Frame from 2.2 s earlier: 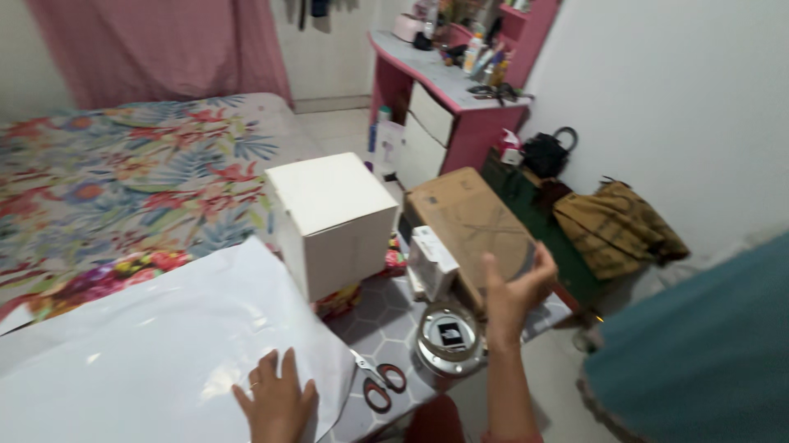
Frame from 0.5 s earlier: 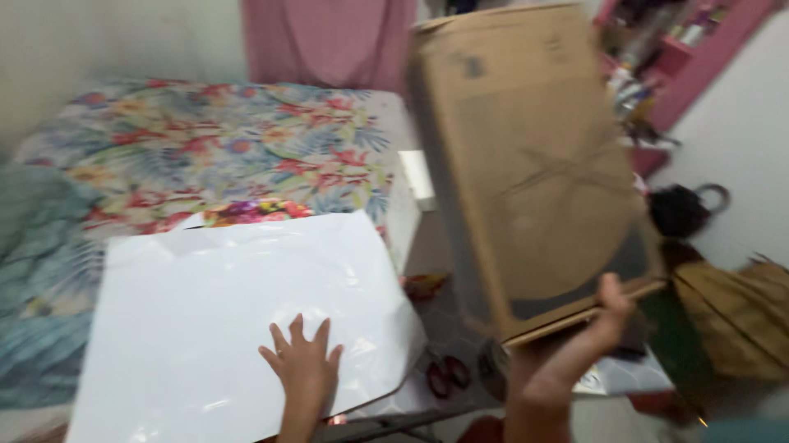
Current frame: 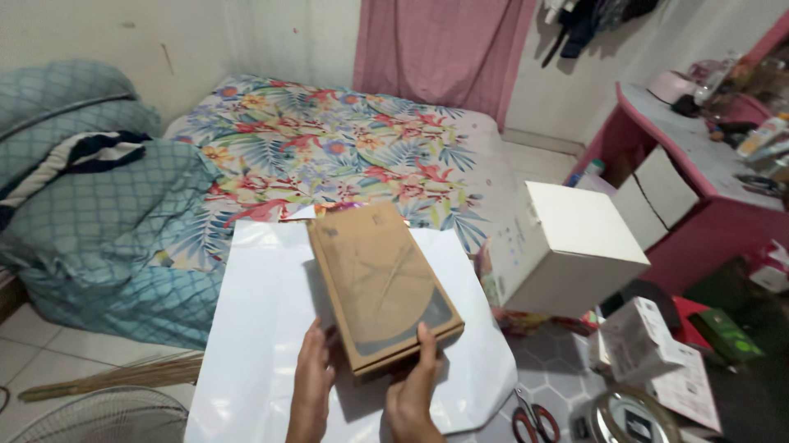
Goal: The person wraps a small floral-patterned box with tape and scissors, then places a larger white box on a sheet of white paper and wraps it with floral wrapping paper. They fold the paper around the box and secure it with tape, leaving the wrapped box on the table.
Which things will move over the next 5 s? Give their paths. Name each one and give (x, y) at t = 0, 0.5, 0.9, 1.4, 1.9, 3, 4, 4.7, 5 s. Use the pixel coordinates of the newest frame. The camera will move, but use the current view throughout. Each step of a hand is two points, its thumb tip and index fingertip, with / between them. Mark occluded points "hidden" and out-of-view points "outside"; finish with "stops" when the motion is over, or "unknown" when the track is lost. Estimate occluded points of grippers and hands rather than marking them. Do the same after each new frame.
brown ZTE cardboard box: (382, 285) (357, 299) (360, 304) (355, 310) (352, 304) (361, 294) (370, 271) stops
floral wrapping paper with white back: (290, 326) (290, 326) (290, 326) (290, 326) (276, 332) (293, 325) (324, 313) (323, 316) (321, 306)
left hand: (319, 340)/(323, 330) (327, 337)/(311, 317) (315, 344)/(308, 320) (313, 343)/(306, 320) (204, 323)/(186, 319) (350, 291)/(342, 291) (309, 202)/(309, 195) (316, 196)/(319, 193) (325, 214)/(331, 217)
right hand: (428, 329)/(422, 319) (446, 337)/(434, 320) (413, 341)/(412, 320) (398, 353)/(408, 350) (311, 347)/(322, 288) (353, 318)/(354, 282) (345, 331)/(344, 315) (339, 334)/(335, 315) (336, 335)/(333, 315)

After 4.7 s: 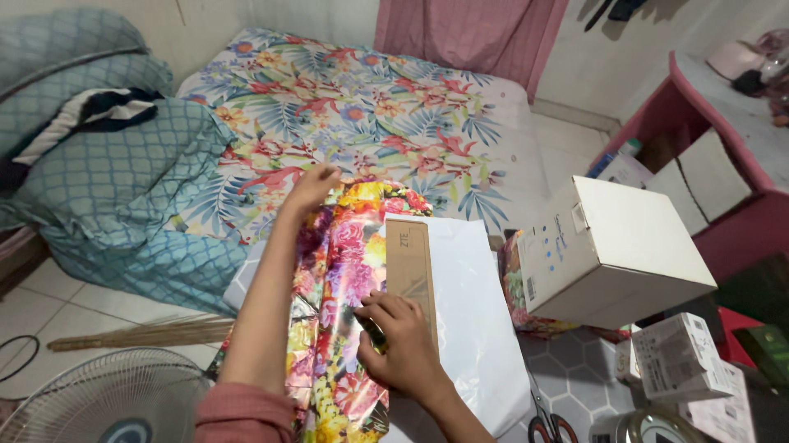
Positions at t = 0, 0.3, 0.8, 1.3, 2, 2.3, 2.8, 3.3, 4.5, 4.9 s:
floral wrapping paper with white back: (345, 308) (344, 296) (353, 283) (358, 284) (346, 283) (350, 287) (346, 288) (349, 288) (358, 307) (362, 299)
left hand: (341, 175)/(345, 172) (350, 194)/(355, 198) (354, 190)/(363, 197) (323, 218)/(315, 204) (409, 323)/(394, 273) (419, 348)/(413, 283) (432, 364)/(428, 288) (388, 310)/(366, 264) (398, 255)/(390, 219) (402, 197)/(391, 201)
right hand: (365, 337)/(361, 315) (362, 337)/(359, 316) (370, 341)/(366, 323) (378, 340)/(383, 330) (431, 326)/(446, 298) (486, 351)/(511, 339) (437, 343)/(440, 310) (403, 367)/(399, 315) (404, 379)/(397, 322) (399, 373)/(394, 327)

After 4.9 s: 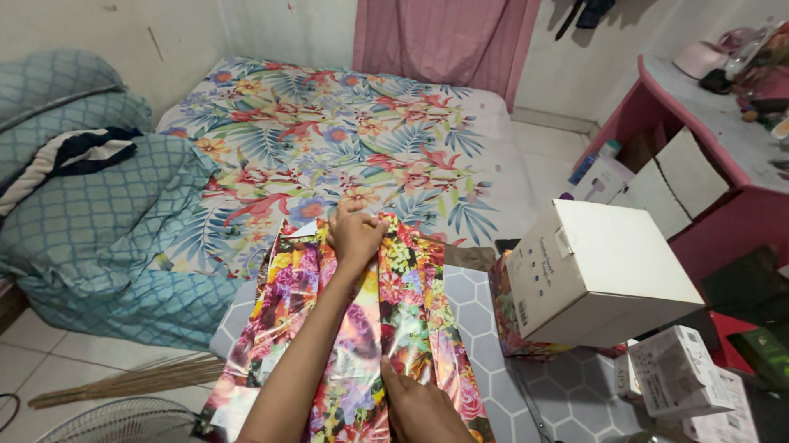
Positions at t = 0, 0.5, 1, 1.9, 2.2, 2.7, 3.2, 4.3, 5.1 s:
floral wrapping paper with white back: (355, 332) (351, 327) (346, 333) (348, 337) (348, 333) (349, 340) (351, 348) (355, 358) (344, 345)
left hand: (389, 223)/(379, 228) (345, 259)/(327, 235) (379, 322)/(345, 280) (380, 351)/(379, 338) (382, 358)/(379, 312) (385, 328)/(389, 277) (397, 307)/(385, 270) (392, 305)/(382, 269) (464, 298)/(465, 295)
right hand: (398, 409)/(390, 360) (396, 407)/(387, 360) (394, 398)/(391, 351) (399, 386)/(395, 371) (392, 392)/(392, 379) (398, 400)/(393, 373) outside/(397, 426) outside (378, 381)/(375, 365)

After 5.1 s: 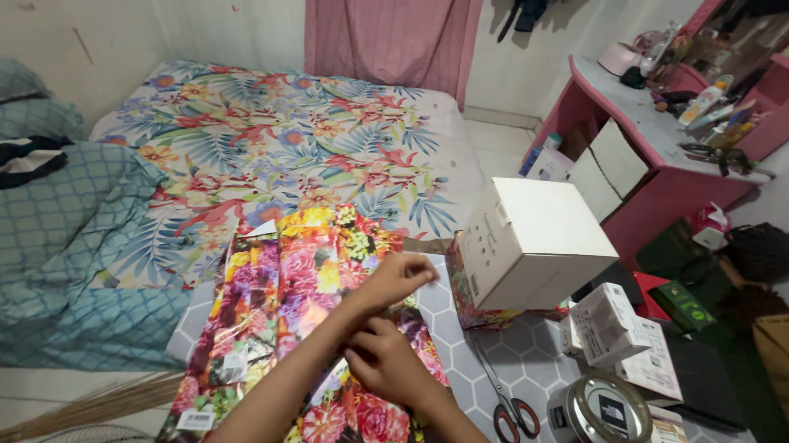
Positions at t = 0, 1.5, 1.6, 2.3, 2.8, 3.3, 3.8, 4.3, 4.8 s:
floral wrapping paper with white back: (314, 326) (334, 300) stops
roll of clear tape: hidden (458, 334) (460, 324) (452, 277) (447, 277) (454, 287) (455, 296) (452, 317) (437, 323)
left hand: (426, 278)/(427, 275) (446, 314)/(454, 292) (442, 312)/(442, 296) (433, 285)/(448, 290) (434, 292)/(451, 285) (459, 314)/(466, 302) (459, 325)/(465, 306) (460, 319)/(453, 297) (452, 316)/(460, 304)
right hand: (348, 358)/(345, 343) (472, 367)/(472, 354) (467, 359)/(471, 348) (443, 309)/(448, 300) (437, 301)/(443, 294) (475, 303)/(478, 282) (471, 310)/(477, 306) (475, 309)/(481, 306) (505, 386)/(516, 365)

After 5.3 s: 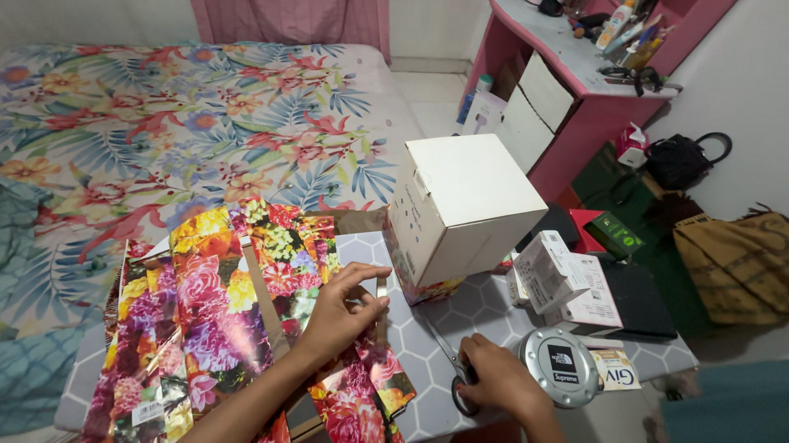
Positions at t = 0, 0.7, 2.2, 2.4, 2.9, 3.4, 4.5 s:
roll of clear tape: (380, 314) (386, 314) (393, 324) (396, 321) (400, 324) (388, 301) (388, 303)
red and black handled scissors: (459, 369) (469, 345) (428, 346) (429, 350) (447, 342) stops
left hand: (386, 302)/(390, 275) (394, 318)/(404, 288) (399, 329)/(374, 258) (398, 331)/(375, 262) (401, 337)/(383, 270) (395, 323)/(380, 278) (394, 321)/(377, 273)
right hand: (461, 395)/(469, 364) (465, 363)/(462, 333) (450, 364)/(449, 356) (443, 356)/(440, 342) (413, 285)/(409, 282) (474, 259)/(475, 264) (497, 240)/(470, 246)

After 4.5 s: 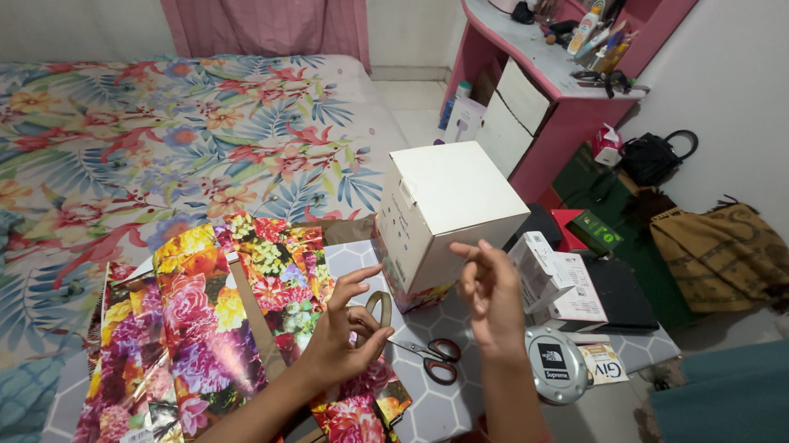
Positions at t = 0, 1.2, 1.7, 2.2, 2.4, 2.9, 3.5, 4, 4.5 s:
roll of clear tape: (378, 313) (393, 295) (390, 295) (386, 286) (387, 283) (377, 279) (368, 282) (373, 294) (374, 299)
left hand: (386, 331)/(366, 283) (385, 322)/(377, 286) (378, 316)/(374, 308) (372, 310)/(369, 297) (371, 309)/(367, 300) (372, 307)/(366, 287) (369, 300)/(348, 284) (380, 315)/(364, 290) (379, 313)/(359, 292)
right hand: (483, 245)/(457, 251) (385, 341)/(391, 315) (381, 336)/(380, 316) (385, 327)/(381, 310) (385, 327)/(379, 308) (380, 322)/(380, 303) (376, 322)/(375, 298) (387, 307)/(386, 293) (382, 318)/(393, 308)

